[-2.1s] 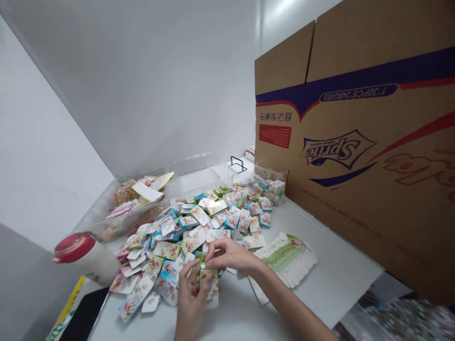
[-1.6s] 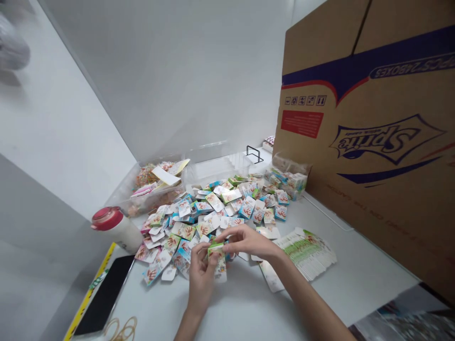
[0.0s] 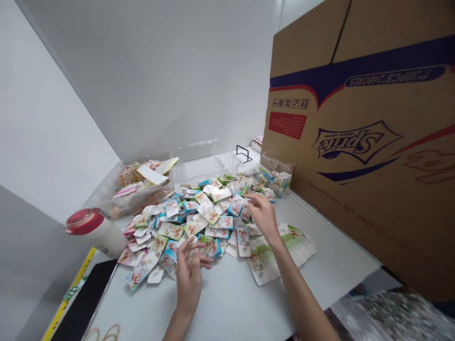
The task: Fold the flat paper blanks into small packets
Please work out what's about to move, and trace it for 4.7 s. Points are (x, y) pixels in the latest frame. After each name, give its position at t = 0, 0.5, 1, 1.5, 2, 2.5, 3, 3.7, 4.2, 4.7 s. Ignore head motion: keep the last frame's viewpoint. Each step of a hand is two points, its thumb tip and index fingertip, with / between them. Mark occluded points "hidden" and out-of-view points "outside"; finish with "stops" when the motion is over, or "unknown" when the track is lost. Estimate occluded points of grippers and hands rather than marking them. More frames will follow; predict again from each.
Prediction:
fanned stack of flat paper blanks: (282, 253) (277, 255) (286, 250) (290, 246) (299, 245) (297, 245) (301, 248) stops
left hand: (197, 250)/(192, 239) (216, 260)/(216, 249) (235, 272)/(239, 266) (235, 272)/(238, 267) (235, 272)/(238, 266) (235, 272)/(238, 266) (237, 273)/(239, 267) (225, 268)/(230, 260) (237, 279)/(238, 281) (230, 265)/(228, 253)
right hand: (252, 205)/(245, 198) (294, 235)/(297, 227) (252, 273)/(257, 237) (279, 262)/(278, 240) (268, 251)/(266, 243) (288, 231)/(282, 220) (322, 234)/(316, 231) (227, 268)/(224, 261) (233, 283)/(239, 269) (239, 254)/(227, 253)

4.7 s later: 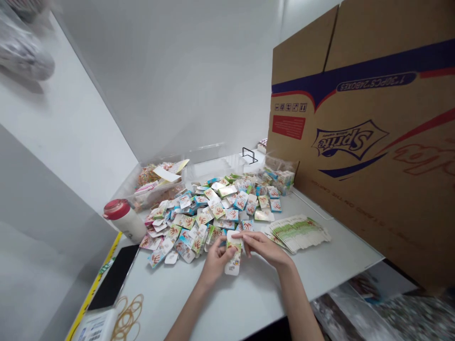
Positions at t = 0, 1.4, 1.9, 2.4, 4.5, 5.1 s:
green and white paper packet: (233, 253) (234, 257) (235, 258) (229, 257) (231, 235) hidden
left hand: (235, 247)/(234, 240) (236, 251)/(231, 240) (234, 249)/(230, 241) (231, 245)/(223, 237) unknown
right hand: (243, 238)/(233, 239) (237, 246)/(239, 245) (239, 248)/(236, 246) (234, 242)/(234, 240) (236, 236)/(233, 227) (269, 226)/(264, 217)

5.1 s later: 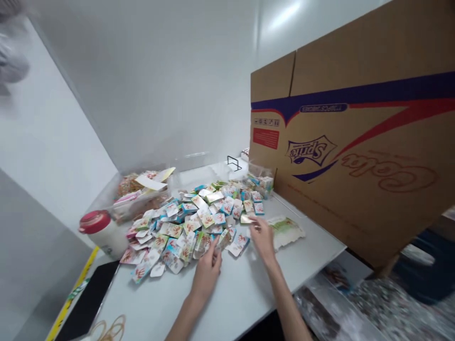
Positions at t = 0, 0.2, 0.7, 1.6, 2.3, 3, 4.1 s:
green and white paper packet: hidden hidden hidden (213, 252) (223, 260) stops
left hand: (221, 252)/(218, 237) (220, 254)/(221, 241) (221, 254)/(221, 240) (219, 252)/(222, 249) (227, 254)/(229, 251) (227, 256)/(221, 242) (226, 257)/(219, 243)
right hand: (254, 227)/(249, 219) (290, 228)/(293, 217) (294, 226)/(293, 227) (219, 247)/(213, 245) (227, 240)/(227, 248) (229, 248)/(226, 238) (225, 249)/(227, 248)

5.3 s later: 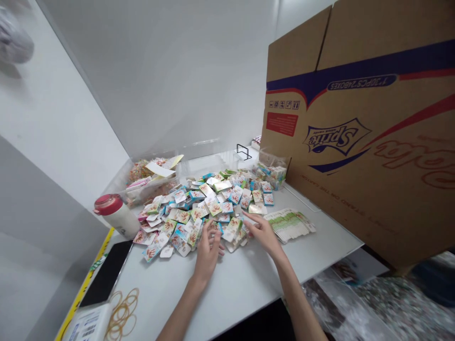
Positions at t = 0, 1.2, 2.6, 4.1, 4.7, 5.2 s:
green and white paper packet: hidden (213, 229) (230, 251) (228, 250) stops
left hand: (219, 232)/(212, 220) (215, 231)/(221, 224) (234, 246)/(231, 240) (230, 242)/(222, 231) (229, 240)/(222, 234) (227, 239)/(223, 232)
right hand: (247, 220)/(243, 212) (220, 244)/(212, 235) (235, 235)/(236, 239) (232, 236)/(230, 235) (232, 238)/(233, 238) (235, 235)/(232, 235)

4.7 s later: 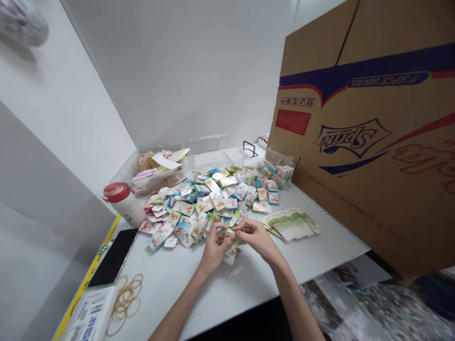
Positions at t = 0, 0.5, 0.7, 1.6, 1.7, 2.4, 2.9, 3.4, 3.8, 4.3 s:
green and white paper packet: (231, 246) (231, 245) (231, 243) (238, 211) (233, 210) stops
green and white paper packet: hidden hidden hidden hidden hidden hidden (220, 225) (230, 245) (233, 249) (237, 246)
left hand: (233, 236)/(226, 229) (231, 234)/(227, 227) (230, 233)/(229, 227) (224, 227)/(220, 218) (224, 227)/(220, 220) (228, 229)/(228, 225) (216, 225)/(224, 220) (235, 243)/(238, 239) (238, 242)/(238, 243) (241, 245)/(237, 233)
right hand: (236, 234)/(237, 234) (240, 231)/(236, 231) (236, 228)/(234, 230) (247, 211)/(247, 209) (242, 213)/(241, 207) (312, 222)/(309, 219) (228, 244)/(223, 242) (232, 235)/(232, 238) (238, 232)/(241, 245) (243, 233)/(241, 232)

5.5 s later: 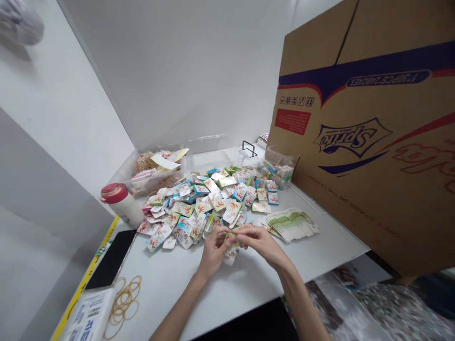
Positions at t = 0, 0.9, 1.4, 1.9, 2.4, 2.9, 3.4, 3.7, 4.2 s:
green and white paper packet: (231, 248) (235, 202) stops
green and white paper packet: hidden hidden hidden (221, 227) (228, 241) (238, 246) (240, 248) (239, 248) (235, 247)
left hand: (233, 238)/(231, 233) (213, 224)/(209, 218) (223, 229)/(222, 226) (223, 231)/(229, 225) (238, 246)/(239, 239) (246, 257)/(249, 248) (244, 250)/(245, 249) (240, 249)/(236, 233) (238, 243)/(235, 234)
right hand: (238, 237)/(232, 239) (268, 212)/(266, 203) (305, 221)/(302, 218) (227, 249)/(220, 241) (231, 231)/(231, 239) (239, 236)/(240, 248) (246, 234)/(240, 236) (242, 239)/(239, 227) (238, 233)/(237, 234)

